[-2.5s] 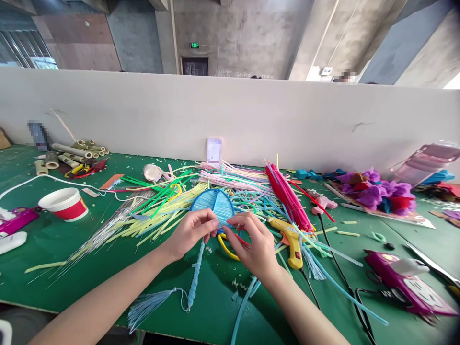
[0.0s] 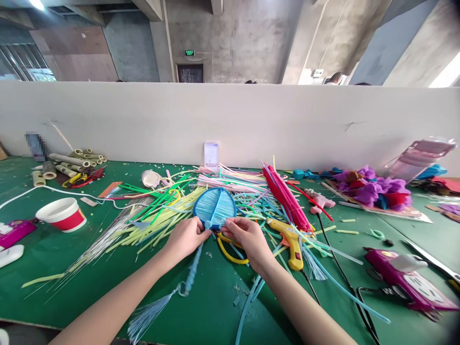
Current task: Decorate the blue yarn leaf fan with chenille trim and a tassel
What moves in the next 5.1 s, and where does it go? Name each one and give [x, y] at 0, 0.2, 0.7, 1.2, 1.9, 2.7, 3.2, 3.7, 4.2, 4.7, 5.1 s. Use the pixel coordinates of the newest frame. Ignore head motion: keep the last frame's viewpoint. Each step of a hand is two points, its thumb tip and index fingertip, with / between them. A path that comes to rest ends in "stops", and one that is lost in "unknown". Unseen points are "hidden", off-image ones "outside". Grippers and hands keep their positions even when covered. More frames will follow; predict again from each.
blue yarn leaf fan with tassel: [213, 212] [214, 209] [215, 199] [224, 195] [224, 194] [222, 193] [226, 195] [226, 196] [224, 197] stops
small light blue chenille coil: [220, 230] [221, 223] [222, 220] [228, 217] stops
left hand: [212, 230]/[201, 231] [210, 220]/[204, 223] [216, 219]/[214, 215] [222, 225]/[220, 219] [217, 217]/[214, 225] [218, 221]/[218, 220] [221, 224]/[222, 222] stops
right hand: [224, 219]/[225, 223] [224, 219]/[225, 223] [225, 218]/[224, 219] [233, 213]/[234, 214] [231, 217]/[227, 213] [230, 217]/[229, 222] [228, 216]/[230, 222] [229, 218]/[230, 222] [229, 218]/[230, 222] [227, 217]/[228, 224] [226, 218]/[227, 225]

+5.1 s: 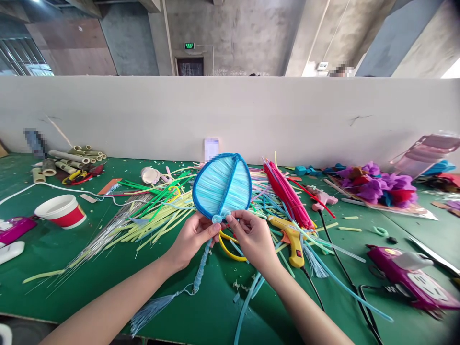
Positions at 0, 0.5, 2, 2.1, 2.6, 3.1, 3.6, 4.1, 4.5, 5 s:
blue yarn leaf fan with tassel: [222, 192] [225, 192] [222, 189] [224, 189] [227, 190] [227, 190] [223, 187] [220, 175] [211, 178] [217, 180]
small light blue chenille coil: [226, 215] [227, 216] [219, 208] [218, 208] [217, 211] [218, 211] [217, 207] [214, 218] [226, 201] [219, 206]
left hand: [222, 224]/[220, 221] [222, 224]/[221, 221] [221, 225]/[217, 219] [220, 225]/[217, 219] [220, 224]/[217, 224] [221, 224]/[217, 224] [219, 219]/[215, 217] [197, 204]/[189, 185] [204, 203]/[203, 211] [211, 212]/[209, 215]
right hand: [226, 215]/[227, 223] [228, 217]/[229, 225] [223, 207]/[220, 210] [224, 207]/[219, 210] [222, 211]/[221, 214] [221, 213]/[220, 214] [222, 209]/[220, 210] [215, 216]/[215, 217] [225, 202]/[226, 205] [221, 207]/[221, 207]

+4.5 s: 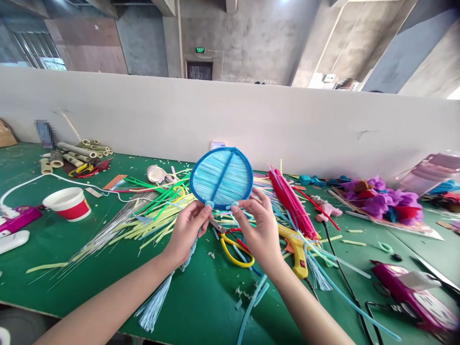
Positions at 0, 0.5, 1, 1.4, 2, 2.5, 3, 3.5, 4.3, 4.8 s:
blue yarn leaf fan with tassel: [221, 182] [226, 184] [231, 189] [232, 190] [231, 198] [226, 201] [225, 205] [219, 203] [223, 204] [196, 187]
small light blue chenille coil: [234, 206] [227, 210] [228, 211] [228, 213] [233, 207] [230, 210] [231, 211] [226, 211] [227, 212] [203, 191]
left hand: [213, 206]/[211, 214] [220, 216]/[216, 219] [223, 217]/[223, 216] [223, 218]/[225, 214] [223, 220]/[222, 214] [223, 221]/[221, 220] [225, 222]/[226, 219] [223, 219]/[224, 212] [226, 227]/[227, 216] [205, 203]/[204, 198]
right hand: [234, 207]/[234, 210] [229, 211]/[229, 212] [233, 210]/[230, 211] [237, 212]/[232, 214] [235, 207]/[235, 211] [232, 210]/[233, 213] [232, 211]/[234, 217] [237, 207]/[239, 204] [231, 210]/[228, 213] [225, 215]/[222, 218]

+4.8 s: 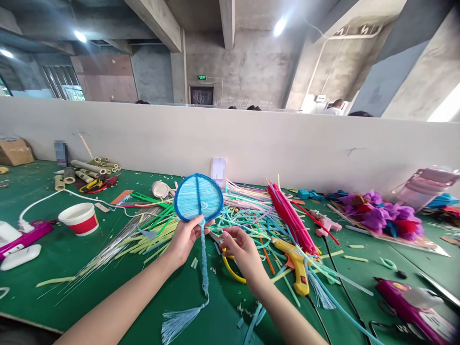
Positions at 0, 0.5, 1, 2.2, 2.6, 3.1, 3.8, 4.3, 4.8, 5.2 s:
blue yarn leaf fan with tassel: [198, 202] [223, 218] [195, 205] [196, 212] [196, 212] [203, 216] [229, 256] [220, 273] stops
small light blue chenille coil: [205, 206] [225, 228] [249, 217] hidden hidden hidden [242, 214] [227, 229] stops
left hand: [207, 217]/[206, 213] [225, 236]/[224, 229] [202, 216]/[199, 214] [196, 212]/[196, 218] [195, 212]/[195, 217] [199, 214]/[199, 217] [212, 233]/[221, 239] [219, 236]/[223, 233] [218, 238]/[222, 230] [218, 240]/[222, 231]
right hand: [225, 229]/[223, 231] [228, 229]/[229, 228] [250, 218]/[249, 219] [235, 208]/[236, 203] [236, 206]/[237, 202] [232, 199]/[234, 195] [242, 216]/[241, 216] [229, 231]/[227, 230] stops

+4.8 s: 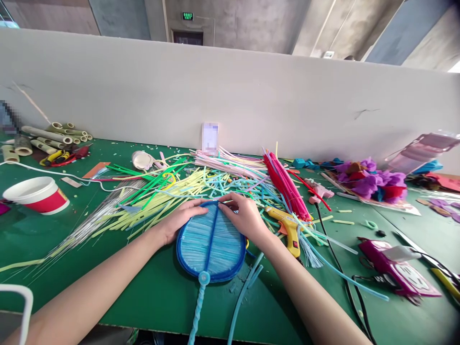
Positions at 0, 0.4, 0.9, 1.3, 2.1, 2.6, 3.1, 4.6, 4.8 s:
yellow hot glue gun: [287, 227] [287, 227] [287, 227] [287, 227] [287, 223] [276, 198] [263, 169] [247, 188] [245, 189]
left hand: [210, 210]/[215, 202] [210, 212]/[215, 203] [211, 211]/[215, 202] [211, 209]/[214, 210] [207, 204]/[206, 207] [208, 204]/[206, 206] [200, 196]/[198, 200] [199, 194]/[195, 198] [199, 193]/[195, 197]
right hand: [221, 205]/[218, 203] [221, 206]/[217, 204] [218, 206]/[218, 207] [218, 203]/[215, 205] [280, 228]/[293, 238] unknown

